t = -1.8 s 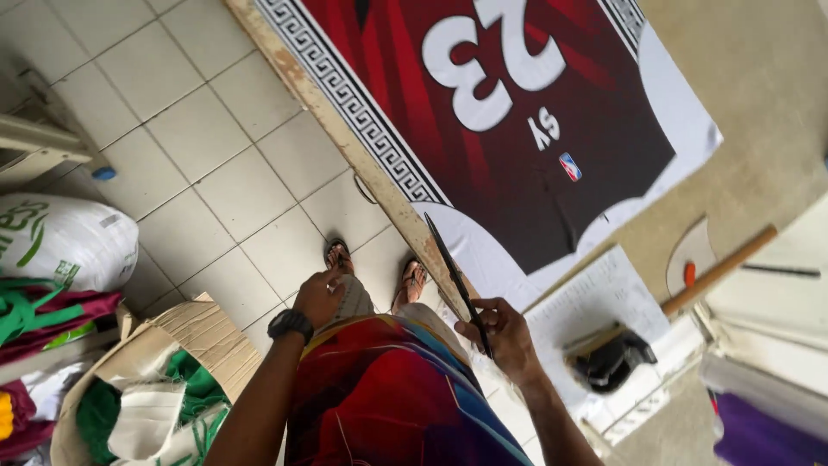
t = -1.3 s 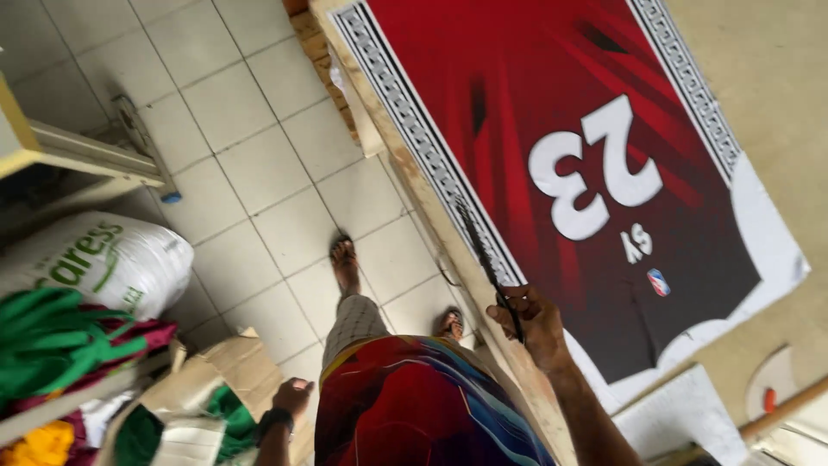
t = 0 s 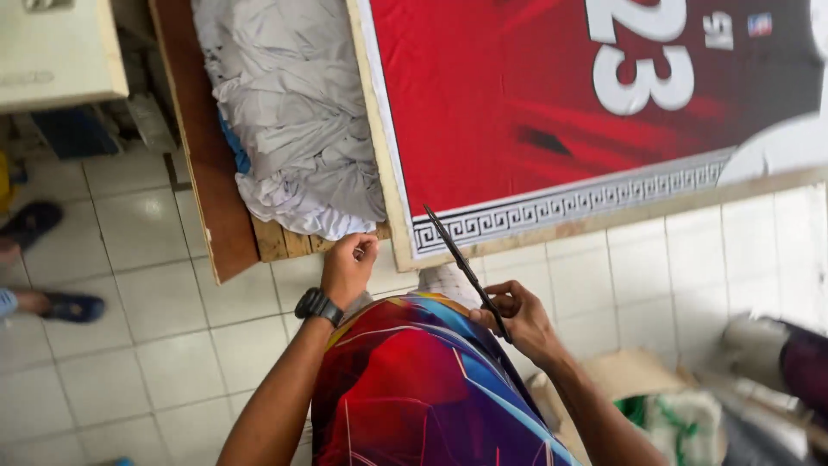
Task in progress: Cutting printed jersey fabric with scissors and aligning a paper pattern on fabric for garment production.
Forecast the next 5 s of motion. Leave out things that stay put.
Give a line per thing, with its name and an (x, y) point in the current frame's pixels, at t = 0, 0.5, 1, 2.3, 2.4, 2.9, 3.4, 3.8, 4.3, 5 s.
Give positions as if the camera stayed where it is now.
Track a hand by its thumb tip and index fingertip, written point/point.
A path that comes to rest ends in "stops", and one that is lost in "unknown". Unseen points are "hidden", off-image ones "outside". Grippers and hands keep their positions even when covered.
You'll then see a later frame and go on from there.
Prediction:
black tailor scissors: (470, 274) (448, 336) (438, 314) (442, 319) (440, 314) (435, 301) (431, 287) (427, 271) (421, 248) (421, 227)
red printed number 23 jersey fabric: (589, 58) (589, 58) (535, 155) (536, 158) (536, 157) (556, 144) (559, 125) (571, 104) (578, 84) (578, 72)
left hand: (376, 244)/(375, 240) (390, 251)/(390, 249) (416, 247)/(416, 254) (420, 250)/(420, 253) (419, 250)/(419, 253) (418, 250)/(419, 255) (416, 251)/(417, 258) (415, 256)/(416, 259) (415, 260)/(417, 263) (417, 263)/(418, 264)
right hand: (470, 317)/(484, 295) (439, 364)/(454, 356) (440, 334)/(439, 336) (438, 348)/(444, 337) (433, 342)/(443, 329) (425, 336)/(440, 331) (420, 316)/(434, 315) (418, 300)/(432, 302) (415, 283)/(430, 287) (412, 248)/(427, 257)

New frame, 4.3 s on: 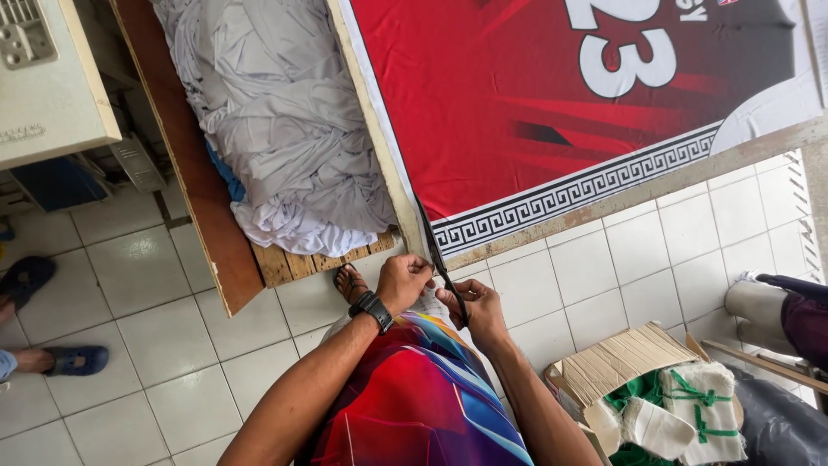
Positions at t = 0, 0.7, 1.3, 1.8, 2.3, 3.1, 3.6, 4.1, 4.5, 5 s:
black tailor scissors: (436, 258) (434, 237) (424, 211) (417, 193) (416, 177) (402, 143) (391, 112) (384, 92) (376, 75) (361, 40)
red printed number 23 jersey fabric: (563, 78) (559, 66) (562, 52) (560, 50) (561, 55) stops
white fabric offcut strip: hidden hidden hidden hidden (415, 223) (411, 214) (410, 207) (406, 191) (403, 185) (399, 171)
left hand: (431, 270)/(433, 273) (433, 273)/(434, 273) (436, 275)/(434, 276) (434, 278)/(433, 283) (434, 280)/(432, 285) (434, 278)/(432, 284) (434, 281)/(434, 284) (434, 283)/(425, 290) stops
right hand: (436, 293)/(449, 295) (428, 259)/(443, 266) (422, 228)/(435, 242) (415, 216)/(432, 225) (413, 196)/(431, 208) (399, 158)/(416, 176) (388, 124)/(406, 146) (379, 108)/(403, 127) (371, 89)/(394, 107) (356, 56)/(379, 80)

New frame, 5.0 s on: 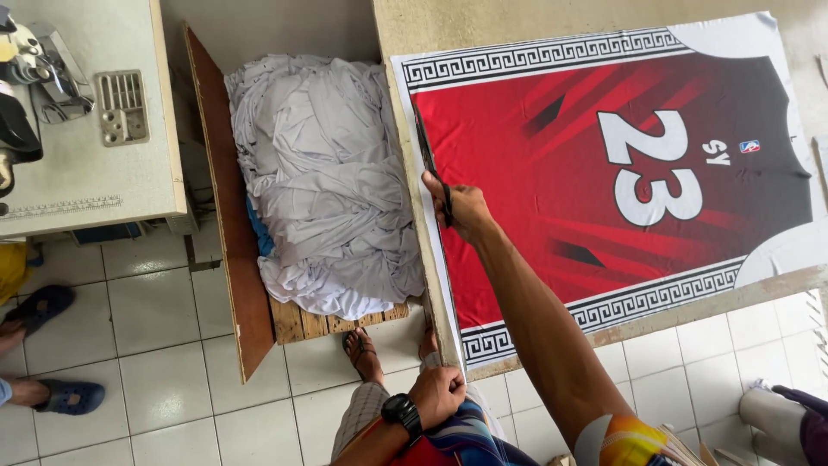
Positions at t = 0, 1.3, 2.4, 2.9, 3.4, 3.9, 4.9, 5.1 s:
black tailor scissors: (430, 163) (421, 116) (525, 259) (657, 461) outside outside outside outside
white fabric offcut strip: (439, 265) (432, 240) (442, 265) (530, 347) (582, 409) outside (814, 319) hidden
left hand: (465, 385)/(458, 392) (463, 387)/(459, 392) (453, 283)/(449, 280) (527, 345)/(530, 330) (590, 421)/(579, 401) outside (824, 319)/(807, 306) (789, 328)/(770, 319)
right hand: (423, 176)/(441, 197) (409, 120)/(431, 143) (528, 294)/(530, 293) outside outside outside outside outside

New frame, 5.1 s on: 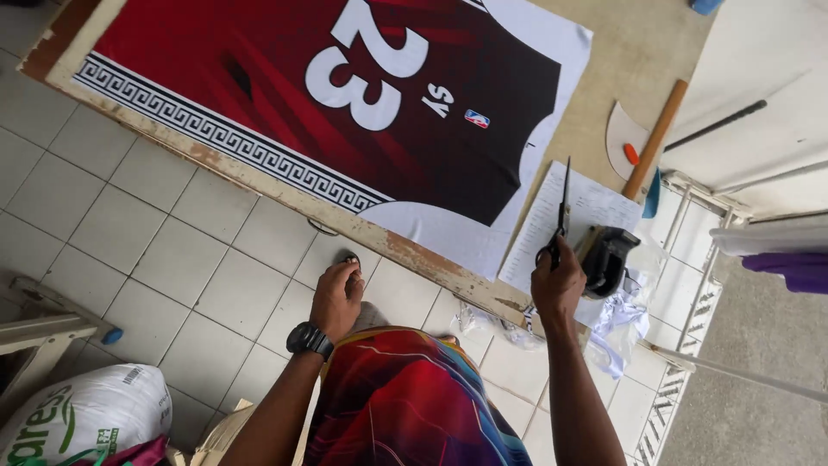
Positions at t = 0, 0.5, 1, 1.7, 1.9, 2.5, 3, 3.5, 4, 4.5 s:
black tailor scissors: (563, 220) (565, 202) (563, 211) stops
red printed number 23 jersey fabric: (323, 65) (323, 65) (323, 65) (344, 54) (340, 54) (348, 68) (348, 68) (342, 57) (332, 40) (325, 28)
left hand: (361, 281)/(358, 266) (268, 178)/(252, 146) (172, 108)/(143, 84) (108, 69)/(106, 55) (103, 66)/(100, 58) (193, 0)/outside outside outside outside outside
right hand: (549, 252)/(560, 235) (546, 236)/(561, 218) (406, 199)/(408, 183) (360, 193)/(388, 191) (357, 189)/(383, 187) (395, 141)/(414, 133) (389, 140)/(422, 145) (386, 136)/(412, 138) stops

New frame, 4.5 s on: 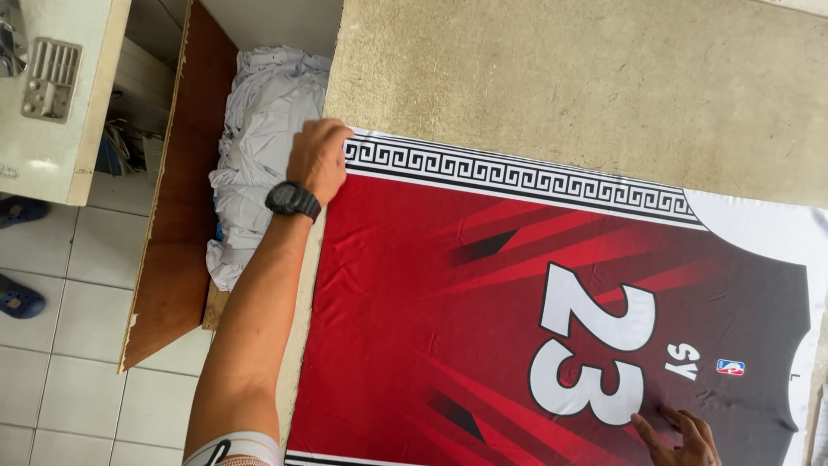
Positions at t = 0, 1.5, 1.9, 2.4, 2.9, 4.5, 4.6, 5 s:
black tailor scissors: outside outside outside outside outside outside (775, 464) outside
left hand: (335, 145)/(349, 135) outside outside outside outside outside outside outside
right hand: (633, 416)/(663, 410) outside outside outside outside (823, 442)/outside outside outside

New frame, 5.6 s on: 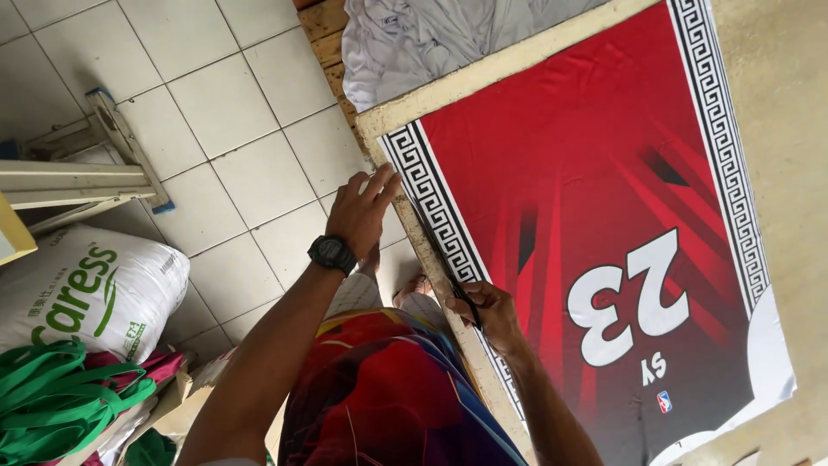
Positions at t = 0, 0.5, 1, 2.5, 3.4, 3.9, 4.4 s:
black tailor scissors: (448, 269) (445, 260) (446, 258) (440, 246) (429, 220) (415, 190) (411, 186)
left hand: (376, 206)/(398, 179) (375, 214)/(398, 181) (389, 201)/(396, 182) (403, 197)/(405, 198) (403, 199)/(408, 200) (404, 197)/(407, 199) (403, 203)/(405, 206)
right hand: (448, 304)/(457, 291) (447, 292)/(458, 285) (447, 291)/(460, 288) (437, 281)/(452, 275) (421, 247)/(440, 246) (417, 229)/(436, 228) (416, 218)/(435, 219)

